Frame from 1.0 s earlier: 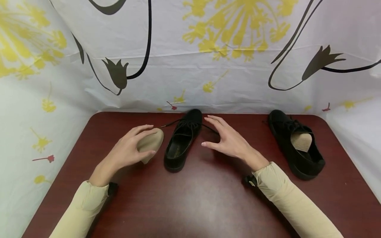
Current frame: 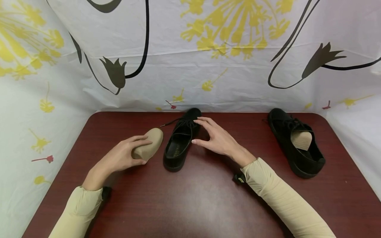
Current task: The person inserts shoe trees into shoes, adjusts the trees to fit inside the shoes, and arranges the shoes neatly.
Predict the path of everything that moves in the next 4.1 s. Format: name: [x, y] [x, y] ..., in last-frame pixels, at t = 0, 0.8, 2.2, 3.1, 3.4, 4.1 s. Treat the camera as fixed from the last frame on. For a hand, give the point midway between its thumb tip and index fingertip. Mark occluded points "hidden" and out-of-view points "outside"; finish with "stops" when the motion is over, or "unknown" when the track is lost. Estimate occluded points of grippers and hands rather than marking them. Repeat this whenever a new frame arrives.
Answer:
beige shoe tree: [148, 144] [149, 143] [150, 144] [153, 144] [156, 145] [159, 146]

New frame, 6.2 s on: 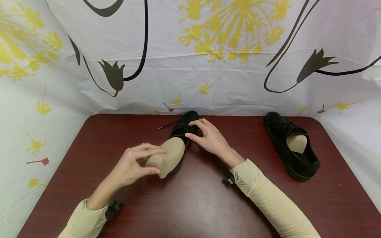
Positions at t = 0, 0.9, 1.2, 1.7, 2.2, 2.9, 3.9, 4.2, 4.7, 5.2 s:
beige shoe tree: [167, 156] [171, 152] [171, 150] [171, 150] [172, 147] [174, 145] [175, 144] stops
left hand: [167, 163] [169, 154] [170, 153] [170, 152] [173, 149] [174, 144] [178, 140] [179, 140] [174, 139] [175, 139]

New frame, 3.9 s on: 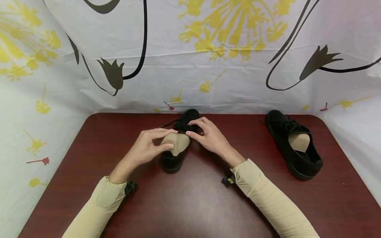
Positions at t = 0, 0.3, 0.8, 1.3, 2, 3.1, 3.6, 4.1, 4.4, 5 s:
left hand: [179, 139] [179, 139] [174, 138] [175, 138] [177, 136] [179, 132] [179, 129] stops

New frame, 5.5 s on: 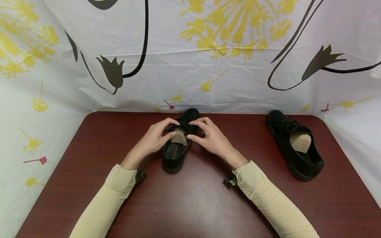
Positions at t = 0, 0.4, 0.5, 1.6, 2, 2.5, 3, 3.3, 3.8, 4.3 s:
beige shoe tree: [180, 137] [180, 137] [180, 137] [182, 138] [185, 139] [191, 138] [201, 137] [205, 138] [212, 140] [221, 139]
black lace-up shoe: [180, 140] [180, 140] [180, 141] [184, 141] [186, 141] [191, 141] [201, 141] [205, 141] [212, 143] [221, 141]
left hand: [181, 129] [182, 127] [181, 126] [184, 130] [187, 131] [193, 130] [203, 130] [206, 130] [213, 131] [221, 131]
right hand: [192, 130] [193, 130] [192, 131] [195, 131] [198, 130] [204, 129] [214, 129] [218, 129] [225, 130] [234, 129]

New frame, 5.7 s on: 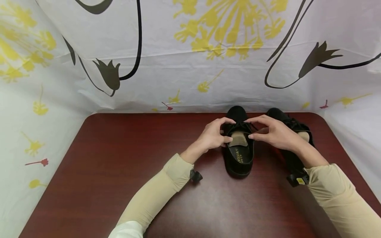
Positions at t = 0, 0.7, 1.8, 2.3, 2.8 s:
beige shoe tree: [238, 139] [244, 139] [254, 139] [259, 141] [262, 141]
black lace-up shoe: [238, 141] [244, 142] [254, 143] [259, 144] [263, 144]
left hand: [238, 132] [244, 132] [253, 132] [259, 133] [262, 132]
right hand: [251, 128] [256, 127] [265, 128] [268, 126] [271, 121]

